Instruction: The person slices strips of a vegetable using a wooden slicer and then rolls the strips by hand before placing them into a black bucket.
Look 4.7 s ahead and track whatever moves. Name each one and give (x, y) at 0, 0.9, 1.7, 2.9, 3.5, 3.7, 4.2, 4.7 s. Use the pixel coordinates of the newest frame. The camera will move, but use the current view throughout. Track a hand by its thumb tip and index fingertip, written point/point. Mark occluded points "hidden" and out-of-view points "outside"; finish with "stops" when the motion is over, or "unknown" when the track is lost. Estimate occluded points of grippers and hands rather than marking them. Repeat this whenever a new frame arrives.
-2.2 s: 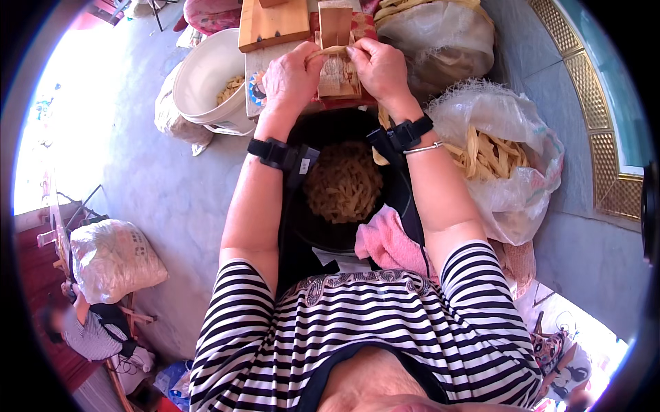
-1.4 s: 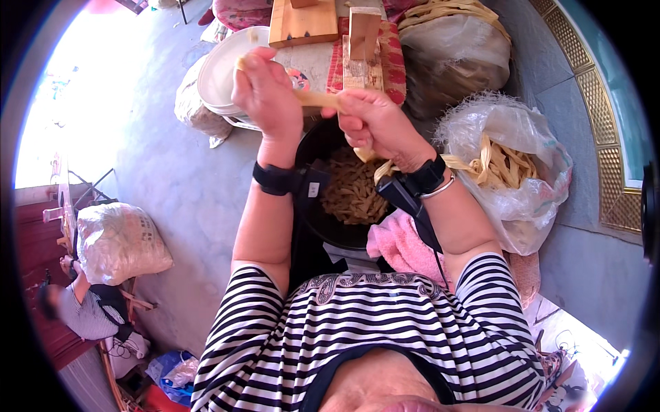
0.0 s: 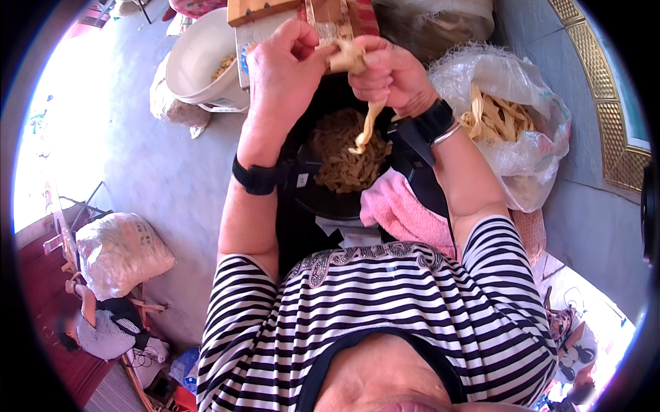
pale yellow vegetable strip: (349, 59) (347, 61) (394, 45) (329, 86) (358, 73) (361, 87) (351, 76) (350, 64)
left hand: (320, 51)/(317, 46) (308, 53)/(306, 63) (352, 96)/(346, 107) (299, 44)/(305, 45) (342, 75)/(342, 70) (344, 73)/(352, 71) (342, 68)/(344, 69) (349, 74)/(335, 80)
right hand: (368, 60)/(358, 54) (369, 54)/(372, 65) (394, 49)/(381, 47) (337, 71)/(331, 88) (362, 63)/(359, 81) (358, 69)/(368, 86) (356, 79)/(354, 79) (359, 58)/(356, 74)

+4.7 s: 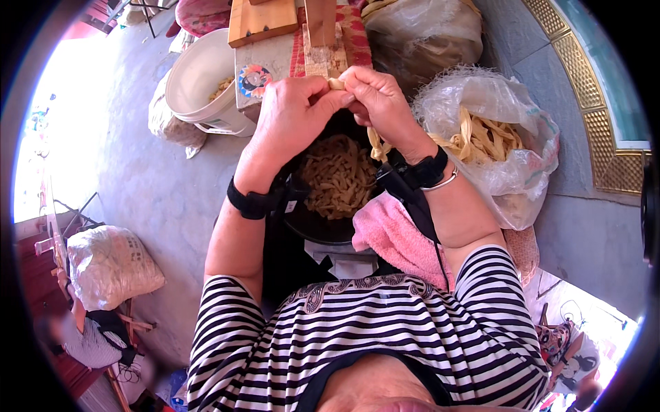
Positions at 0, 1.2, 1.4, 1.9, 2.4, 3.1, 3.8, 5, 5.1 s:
pale yellow vegetable strip: (337, 84) (326, 41) (324, 41) (364, 57) (340, 40) (376, 37) (341, 89) hidden hidden
left hand: (336, 95)/(322, 101) (313, 47)/(306, 42) (312, 49)/(305, 44) (349, 81)/(338, 83) (314, 55)/(300, 48) (305, 52)/(297, 60) (309, 100)/(312, 104) (231, 110)/(237, 111) (220, 112)/(227, 113)
right hand: (346, 79)/(343, 95) (342, 38)/(346, 41) (339, 38)/(342, 41) (390, 6)/(375, 11) (365, 28)/(361, 33) (391, 33)/(387, 37) (331, 92)/(323, 95) (356, 165)/(361, 163) (353, 169)/(359, 165)

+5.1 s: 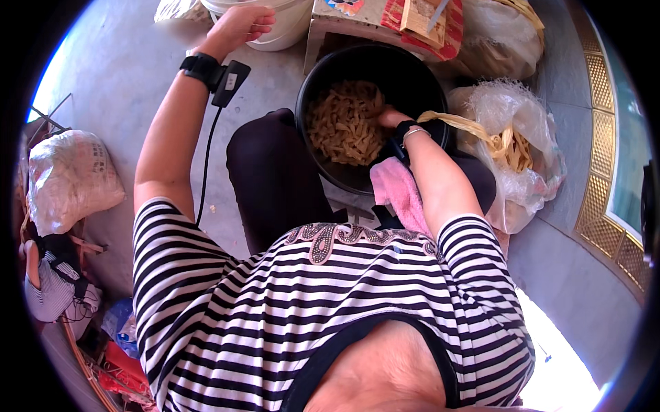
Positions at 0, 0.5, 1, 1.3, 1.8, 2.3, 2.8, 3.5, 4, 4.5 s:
long pale yellow vegetable strip: (445, 118) (407, 105) (502, 85) (426, 158) (485, 93) (476, 46) (431, 36) (435, 68) (440, 55) (465, 59)
left hand: (269, 12)/(275, 15) (393, 92)/(410, 74) (408, 54)/(402, 100) (476, 141)/(455, 138) (429, 161)/(418, 161) (476, 13)/(479, 20) outside (421, 43)/(431, 47) (421, 42)/(420, 41) (451, 38)/(434, 59)
right hand: (370, 119)/(374, 117) (428, 69)/(422, 74) (576, 97)/(575, 92) (458, 74)/(416, 78) (557, 49)/(541, 28) (490, 45)/(466, 72) (439, 45)/(429, 57) (441, 52)/(439, 66) (457, 58)/(451, 55) (479, 66)/(469, 61)

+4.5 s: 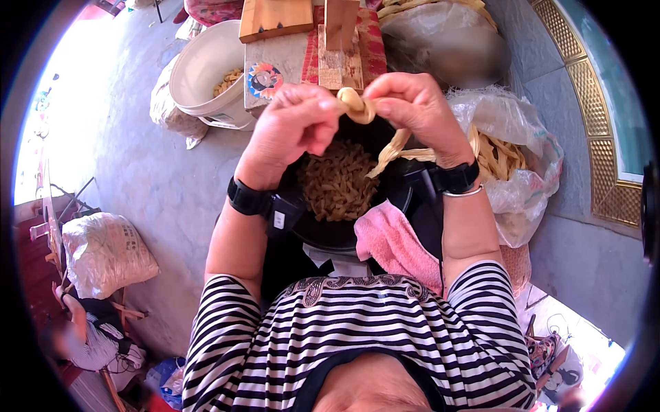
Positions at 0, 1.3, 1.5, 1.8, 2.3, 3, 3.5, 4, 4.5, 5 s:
long pale yellow vegetable strip: (357, 105) (345, 49) (344, 46) (367, 63) (310, 88) (346, 87) (344, 100) (343, 86) (360, 85) (354, 72)
left hand: (330, 95)/(324, 124) (333, 54)/(327, 50) (331, 51)/(325, 47) (332, 63)/(319, 65) (256, 45)/(286, 52) (327, 93)/(331, 85) (329, 93)/(331, 92) (339, 95)/(331, 89) (313, 76)/(307, 106) (336, 78)/(329, 75)
right hand: (374, 104)/(367, 102) (363, 51)/(365, 55) (359, 46)/(362, 50) (361, 54)/(372, 64) (317, 91)/(318, 111) (348, 83)/(350, 101) (347, 97)/(343, 90) (355, 83)/(343, 80) (384, 79)/(379, 84) (368, 73)/(371, 75)

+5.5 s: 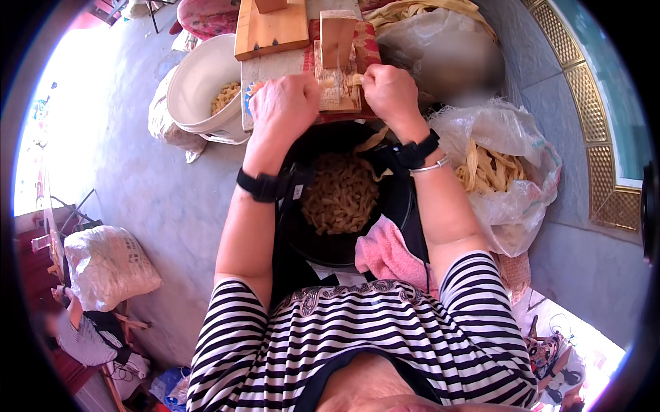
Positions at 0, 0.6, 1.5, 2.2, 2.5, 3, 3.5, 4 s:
long pale yellow vegetable strip: (359, 79) (295, 126) (337, 120) (340, 111) (356, 104) (349, 96) (358, 81) (297, 118)
left hand: (328, 88)/(315, 88) (225, 77)/(251, 72) (324, 114)/(327, 116) (327, 104)/(324, 119) (316, 105)/(314, 120) (334, 100)/(327, 95) (326, 90)/(312, 90) (230, 72)/(257, 74)
right hand: (356, 75)/(365, 82) (312, 124)/(309, 138) (339, 118)/(340, 121) (353, 103)/(342, 101) (381, 101)/(378, 106) (360, 95)/(364, 96) (352, 75)/(360, 81) (309, 120)/(309, 137)

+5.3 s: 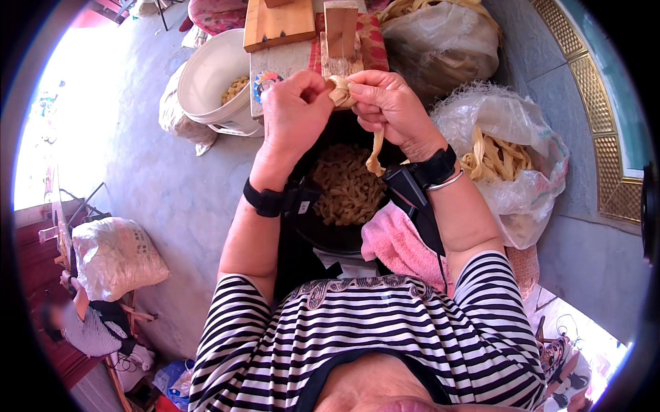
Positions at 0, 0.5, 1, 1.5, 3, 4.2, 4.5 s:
long pale yellow vegetable strip: (340, 93) (349, 87) (353, 90) (365, 70) (342, 108) (348, 92) (349, 106)
left hand: (327, 91)/(322, 94) (305, 80)/(303, 106) (340, 99)/(330, 105) (335, 78)/(322, 74) (325, 97)/(328, 99) (311, 86)/(308, 105) (340, 111)/(330, 118)
right hand: (353, 86)/(345, 92) (379, 82)/(377, 89) (364, 85)/(370, 91) (359, 63)/(368, 71) (343, 98)/(350, 111) (371, 88)/(368, 94) (361, 97)/(365, 102)

